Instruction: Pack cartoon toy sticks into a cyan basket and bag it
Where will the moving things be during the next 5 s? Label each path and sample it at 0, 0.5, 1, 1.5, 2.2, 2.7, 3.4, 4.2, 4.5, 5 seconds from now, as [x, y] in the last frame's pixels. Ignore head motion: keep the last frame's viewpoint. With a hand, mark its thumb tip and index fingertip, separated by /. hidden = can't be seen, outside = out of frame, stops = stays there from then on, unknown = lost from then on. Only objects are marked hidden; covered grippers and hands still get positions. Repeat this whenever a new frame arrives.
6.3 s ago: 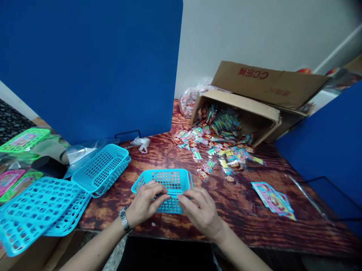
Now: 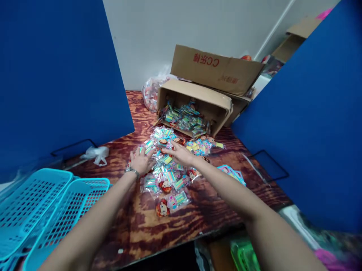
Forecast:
pile of wrapped cartoon toy sticks: [169, 166] [165, 174] [157, 164] stops
bunch of green-blue cartoon toy sticks: hidden hidden [188, 201] [178, 214] [150, 186] [153, 185] [158, 182] [149, 213] [179, 188] [165, 186]
left hand: [156, 162]/[154, 151] [153, 211]/[158, 198] [175, 233]/[177, 217] [161, 233]/[167, 227] [162, 227]/[159, 208] [164, 237]/[164, 217] [155, 235]/[154, 212] [126, 238]/[130, 222] [129, 240]/[135, 225] [129, 239]/[136, 226]
right hand: [174, 157]/[165, 151] [182, 190]/[177, 183] [178, 185]/[180, 185] [172, 204]/[175, 198] [141, 197]/[136, 193] unknown

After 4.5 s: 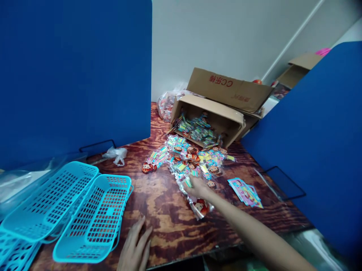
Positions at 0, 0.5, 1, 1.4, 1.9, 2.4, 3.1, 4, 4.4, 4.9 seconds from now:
bunch of green-blue cartoon toy sticks: [195, 195] [181, 191] [163, 203] [160, 224] [160, 229] [159, 235] stops
left hand: [144, 243]/[151, 228] [145, 242]/[152, 229] [149, 237]/[139, 214] [152, 233]/[147, 212] [154, 240]/[148, 215] [156, 244]/[146, 216] [155, 242]/[157, 224] stops
right hand: [183, 186]/[186, 183] [181, 191]/[175, 188] [164, 201]/[153, 198] [164, 240]/[153, 208] [170, 241]/[160, 216] [168, 243]/[161, 219] [179, 200]/[172, 195] [184, 197]/[178, 185] [184, 186]/[177, 174] [184, 191]/[185, 184]

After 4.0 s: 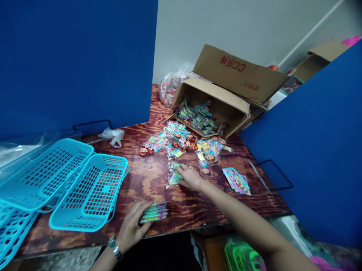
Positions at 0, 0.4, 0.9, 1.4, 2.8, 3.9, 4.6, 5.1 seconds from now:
bunch of green-blue cartoon toy sticks: [178, 175] [179, 175] [179, 177] [177, 183] hidden [155, 194] [157, 202] [158, 201]
left hand: [149, 218]/[152, 204] [149, 218]/[151, 204] [149, 218]/[151, 205] [149, 218]/[151, 204] [148, 218]/[152, 204] [149, 217]/[151, 209] [152, 215]/[151, 196] [151, 218]/[153, 203]
right hand: [179, 181]/[175, 170] [180, 171]/[174, 160] [180, 175]/[181, 170] [179, 188]/[176, 179] unknown

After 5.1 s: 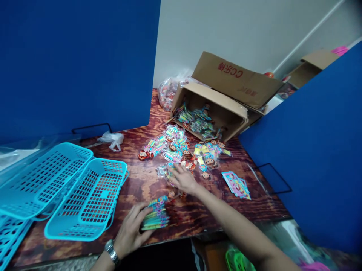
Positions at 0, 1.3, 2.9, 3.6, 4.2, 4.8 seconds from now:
bunch of yellow cartoon toy sticks: [167, 172] [170, 180] [196, 183] [182, 176] [170, 177] [150, 196]
right hand: [171, 178]/[170, 166] [176, 180]/[177, 174] [191, 185]/[190, 181] [177, 177]/[176, 169] [167, 183]/[164, 176] [150, 202]/[138, 188]

